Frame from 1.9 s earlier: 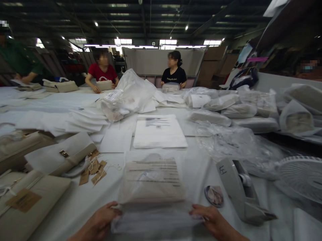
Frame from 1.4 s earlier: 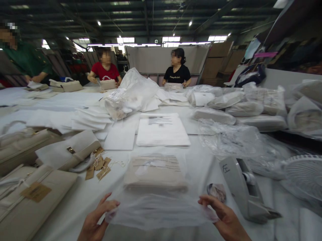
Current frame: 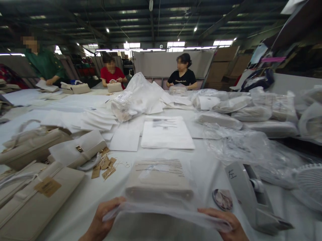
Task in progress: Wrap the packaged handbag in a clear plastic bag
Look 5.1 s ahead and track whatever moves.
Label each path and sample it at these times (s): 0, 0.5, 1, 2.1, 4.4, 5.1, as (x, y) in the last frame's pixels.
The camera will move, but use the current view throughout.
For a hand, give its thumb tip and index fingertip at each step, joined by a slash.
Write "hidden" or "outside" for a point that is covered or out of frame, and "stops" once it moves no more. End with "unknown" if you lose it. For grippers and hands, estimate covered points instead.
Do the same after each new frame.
handbag in clear plastic bag: (159, 184) (160, 183) (159, 191) (160, 188) hidden (159, 192)
left hand: (121, 209)/(128, 203) (122, 182)/(126, 177) (126, 188)/(126, 195) unknown
right hand: (205, 218)/(199, 215) (204, 190)/(198, 185) (192, 190)/(192, 198) (193, 196)/(190, 200) outside (182, 195)/(181, 196)

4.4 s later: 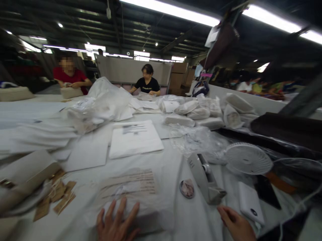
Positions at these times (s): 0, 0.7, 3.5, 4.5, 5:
right hand: (216, 208)/(215, 210) (150, 196)/(149, 198) (174, 183)/(176, 183) (103, 198)/(103, 198) (110, 186)/(113, 171)

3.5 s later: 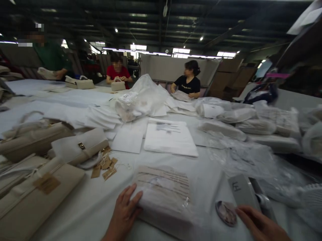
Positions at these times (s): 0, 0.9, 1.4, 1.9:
handbag in clear plastic bag: (164, 197) (162, 196) (160, 194) (163, 190)
left hand: (135, 203)/(141, 191) (139, 205)/(141, 189) (137, 201)/(141, 190) (143, 198)/(146, 184)
right hand: (226, 207)/(225, 207) (143, 186)/(143, 185) (148, 176)/(150, 163) (168, 153)/(169, 156)

